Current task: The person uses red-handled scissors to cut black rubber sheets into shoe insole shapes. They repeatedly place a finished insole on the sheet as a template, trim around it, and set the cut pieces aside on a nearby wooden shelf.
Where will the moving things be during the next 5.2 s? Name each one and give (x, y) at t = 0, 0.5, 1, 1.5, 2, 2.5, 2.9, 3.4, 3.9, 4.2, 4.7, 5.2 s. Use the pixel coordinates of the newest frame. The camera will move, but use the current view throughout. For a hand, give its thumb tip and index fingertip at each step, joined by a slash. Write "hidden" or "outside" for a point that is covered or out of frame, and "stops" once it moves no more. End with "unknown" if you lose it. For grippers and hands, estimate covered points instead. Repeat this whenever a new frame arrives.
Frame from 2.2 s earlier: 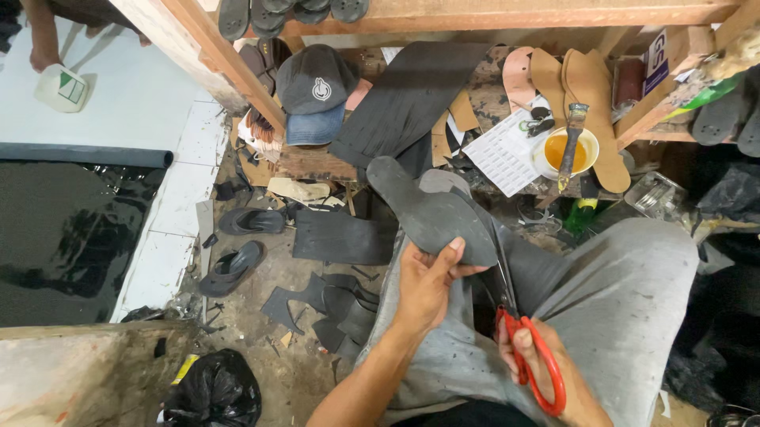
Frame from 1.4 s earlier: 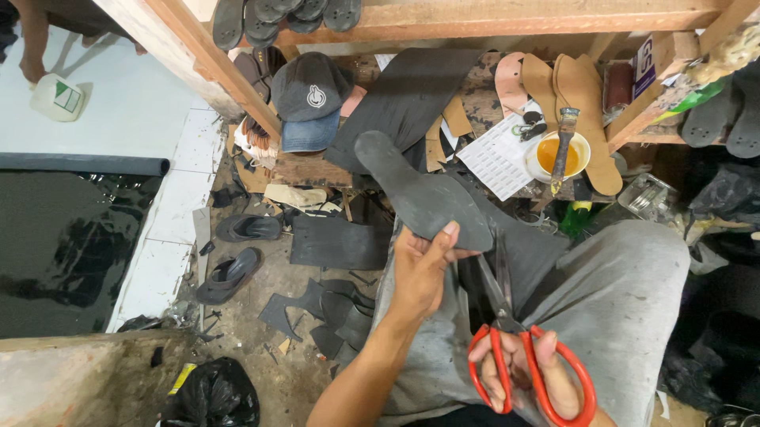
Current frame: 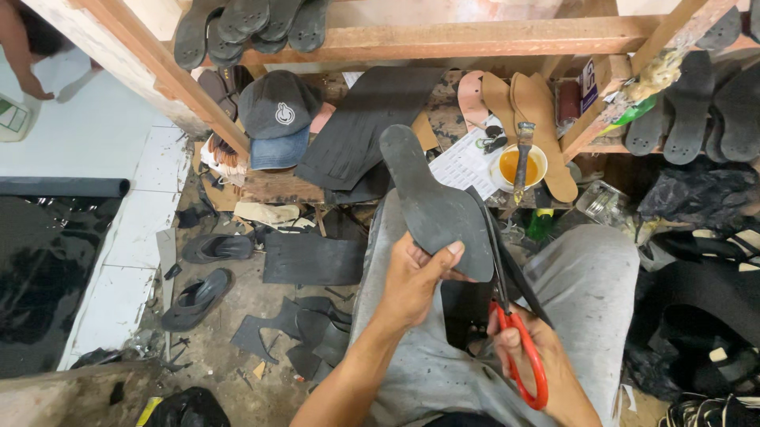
red-handled scissors: (506, 314) (505, 316) (509, 301) (494, 297) (505, 272) (510, 267) (504, 265) (503, 272) (493, 265) (494, 262) (496, 265) (502, 259)
black shoe insole: (437, 208) (432, 204) (451, 202) (432, 172) (450, 177) (451, 162) (448, 160) (447, 163) (435, 162) stops
black rubber offcut: (513, 268) (508, 269) (524, 257) (515, 242) (534, 252) (533, 249) (535, 233) (533, 238) (528, 228) (529, 228) (528, 226) (533, 223)
left hand: (457, 244)/(457, 224) (450, 247)/(447, 222) (461, 247)/(458, 217) (448, 200)/(443, 186) (460, 212)/(457, 197) (456, 202)/(457, 183) (452, 197)/(452, 180) (453, 204)/(452, 187) (447, 192)/(443, 176) stops
right hand: (501, 325)/(490, 334) (502, 327)/(492, 341) (515, 305)/(486, 318) (489, 303)/(477, 311) (511, 279)/(489, 297) (513, 268)/(503, 297) (508, 269)/(492, 294) (505, 279)/(494, 300) (487, 275)/(484, 295) (495, 273)/(480, 288) (490, 272)/(488, 294) (521, 264)/(485, 289)

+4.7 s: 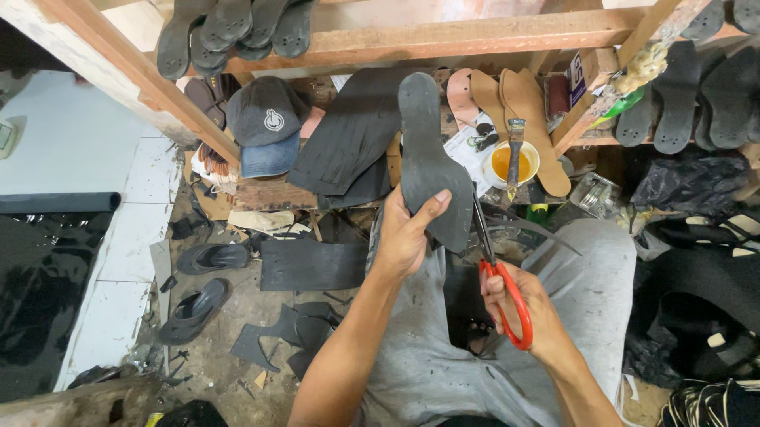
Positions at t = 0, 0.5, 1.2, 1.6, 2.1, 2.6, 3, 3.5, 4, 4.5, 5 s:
red-handled scissors: (493, 266) (499, 259) (543, 255) (548, 255) (546, 202) (521, 192) (513, 214) (500, 235) (511, 221) stops
black shoe insole: (431, 164) (431, 161) (467, 179) (459, 174) (446, 122) (476, 206) (460, 211) (460, 204) (453, 219) (448, 222) (438, 219)
black rubber offcut: (522, 225) (527, 222) (536, 182) (488, 147) (499, 175) (526, 172) (500, 170) (507, 164) (503, 178) stops
left hand: (444, 197)/(441, 178) (444, 192)/(439, 175) (466, 207)/(479, 188) (462, 205)/(461, 188) (467, 184)/(467, 170) (435, 169)/(451, 152) (453, 189)/(456, 171) (448, 180)/(449, 170) (452, 199)/(457, 184) (450, 205)/(456, 195) (443, 201)/(450, 187)
right hand: (487, 273)/(487, 295) (518, 265)/(482, 290) (593, 253)/(532, 302) (591, 260)/(529, 301) (550, 203)/(516, 235) (485, 224)/(499, 223) (518, 214)/(492, 243) (485, 253)/(482, 255) (504, 229)/(502, 248) (502, 228)/(506, 250) (503, 223)/(511, 250)

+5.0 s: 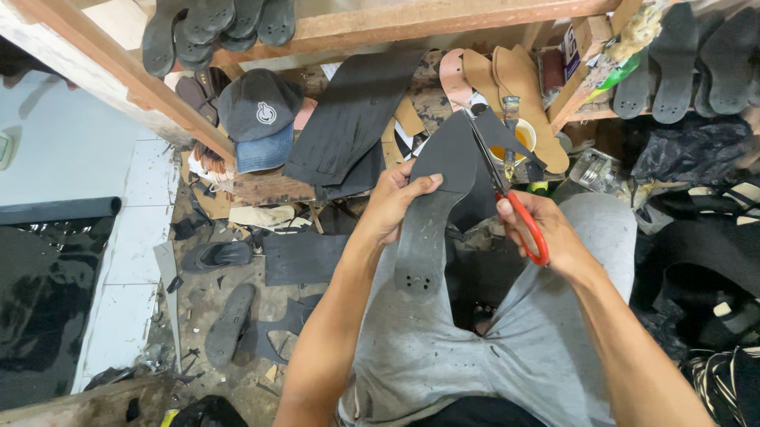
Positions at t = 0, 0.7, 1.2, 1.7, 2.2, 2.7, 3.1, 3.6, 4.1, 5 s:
red-handled scissors: (506, 193) (493, 156) (510, 175) (492, 89) (482, 82) (502, 94) (494, 107) (492, 87) (495, 92) outside
black shoe insole: (433, 199) (452, 154) (396, 179) (426, 87) (444, 89) (464, 107) (460, 116) (457, 95) (366, 134) hidden
black rubber offcut: (492, 154) (478, 204) (478, 204) (478, 204) (478, 204) (478, 204) (478, 204) (478, 204) (478, 204) (459, 146)
left hand: (437, 181)/(444, 167) (448, 158)/(446, 142) (400, 193)/(401, 180) (427, 113)/(422, 93) (437, 110)/(440, 93) (460, 138)/(470, 131) (452, 146)/(462, 138) (452, 125)/(455, 111) (353, 163)/(372, 165) (414, 135)/(412, 117)
right hand: (498, 200)/(508, 227) (472, 184)/(476, 182) (490, 192)/(495, 197) (470, 111)/(478, 126) (462, 111)/(463, 107) (479, 121)/(481, 121) (469, 128)/(476, 134) (465, 110)/(476, 119) (467, 108)/(475, 117) outside

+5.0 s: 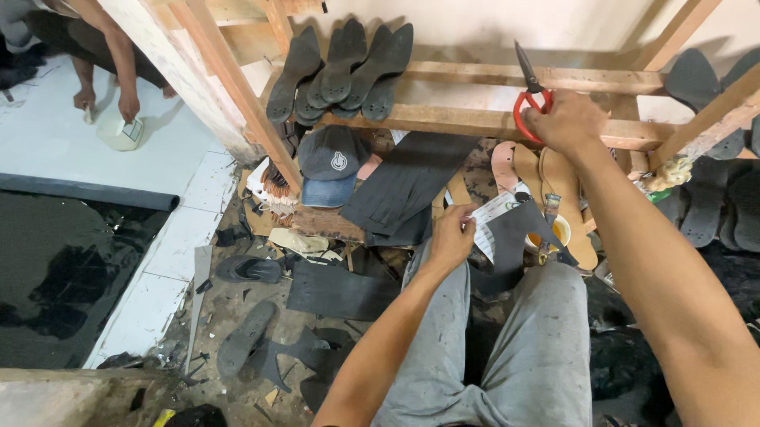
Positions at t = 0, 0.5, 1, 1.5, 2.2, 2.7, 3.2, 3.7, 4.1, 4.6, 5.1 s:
red-handled scissors: (537, 95) (521, 96) stops
black rubber offcut: (513, 235) (506, 223) (468, 231) (450, 205) (421, 199) (437, 202) (491, 201) (674, 340) hidden hidden hidden
long black rubber sheet: (406, 184) (406, 184) (406, 184) (405, 164) (404, 152) (401, 154) (420, 168) (398, 159) (424, 166) (364, 164) (349, 186)
square black rubber sheet: (406, 231) (406, 231) (406, 231) (406, 231) (406, 231) (406, 231) (406, 231) (406, 231) (434, 198) (437, 217) (461, 200)
left hand: (477, 217)/(478, 202) (502, 202)/(491, 181) (448, 202)/(444, 184) (386, 208)/(385, 195) (389, 175)/(388, 168) (391, 177)/(386, 173) (385, 190)/(383, 187) (390, 181)/(381, 177) (407, 182)/(399, 179) (351, 157)/(338, 152) (372, 230)/(374, 206)
right hand: (524, 112)/(549, 118) (509, 111)/(540, 109) (466, 199)/(482, 168) (474, 172)/(492, 140) (413, 200)/(427, 178) (444, 227)/(459, 187) (486, 220)/(486, 193) (662, 360)/(680, 344) (444, 201)/(454, 198) (452, 238)/(457, 236) (486, 225)/(485, 216)

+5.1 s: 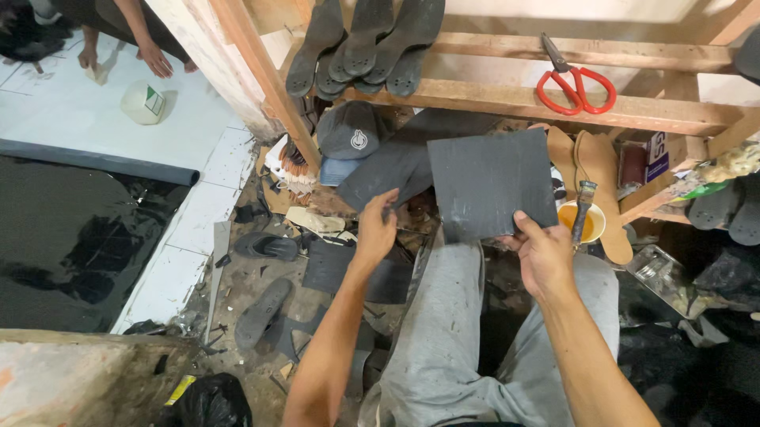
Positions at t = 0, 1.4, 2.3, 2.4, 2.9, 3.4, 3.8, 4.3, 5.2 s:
square black rubber sheet: (492, 185) (461, 160) (476, 165) (476, 165) (491, 165) (499, 156) (495, 166) (509, 174) (499, 178)
black shoe insole: (413, 45) (413, 45) (407, 36) (408, 40) (401, 48) (449, 70) (511, 127) (550, 171) (591, 202)
left hand: (394, 214)/(396, 189) (383, 46)/(353, 46) (412, 54)/(387, 31) (424, 59)/(400, 36) (417, 83)/(357, 57) (416, 136)/(390, 108) (438, 179)/(448, 161) (512, 246)/(497, 198) (462, 200)/(465, 181)
right hand: (519, 214)/(517, 203) (496, 189)/(497, 162) (508, 194)/(508, 172) (508, 195)/(509, 173) (525, 195)/(526, 174) (527, 189)/(530, 169) (526, 192)/(528, 163) (536, 187)/(532, 191) (594, 213)/(560, 200)

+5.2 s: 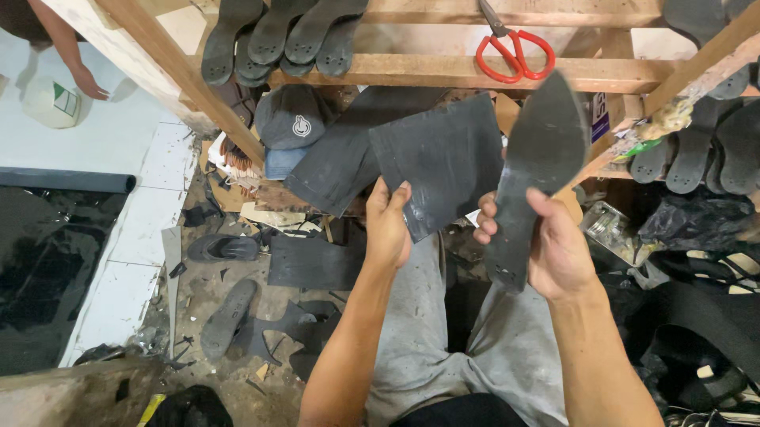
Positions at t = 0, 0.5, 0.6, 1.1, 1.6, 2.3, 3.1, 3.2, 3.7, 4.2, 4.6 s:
square black rubber sheet: (437, 164) (439, 146) (440, 150) (443, 150) (446, 156) (446, 155) (466, 170) (467, 170) (452, 162) (409, 150) (412, 149)
black shoe insole: (534, 178) (467, 209) (457, 204) (449, 207) (444, 209) (444, 210) (452, 221) (453, 222) (436, 218) (400, 212) (406, 212)
left hand: (407, 187)/(409, 166) (402, 173)/(413, 162) (404, 172)/(415, 162) (400, 172)/(416, 166) (403, 173)/(416, 168) (403, 173)/(417, 167) (447, 211)/(450, 203) (446, 209)/(448, 204) (435, 206)/(438, 203) (392, 193)/(394, 184) (396, 192)/(395, 177)
right hand: (536, 194)/(503, 182) (446, 235)/(482, 199) (443, 235)/(476, 199) (435, 235)/(466, 210) (431, 237)/(463, 210) (431, 236)/(464, 209) (466, 215)/(470, 222) (466, 216)/(470, 221) (449, 219)/(447, 210) (512, 52)/(531, 41) (508, 48)/(528, 43)

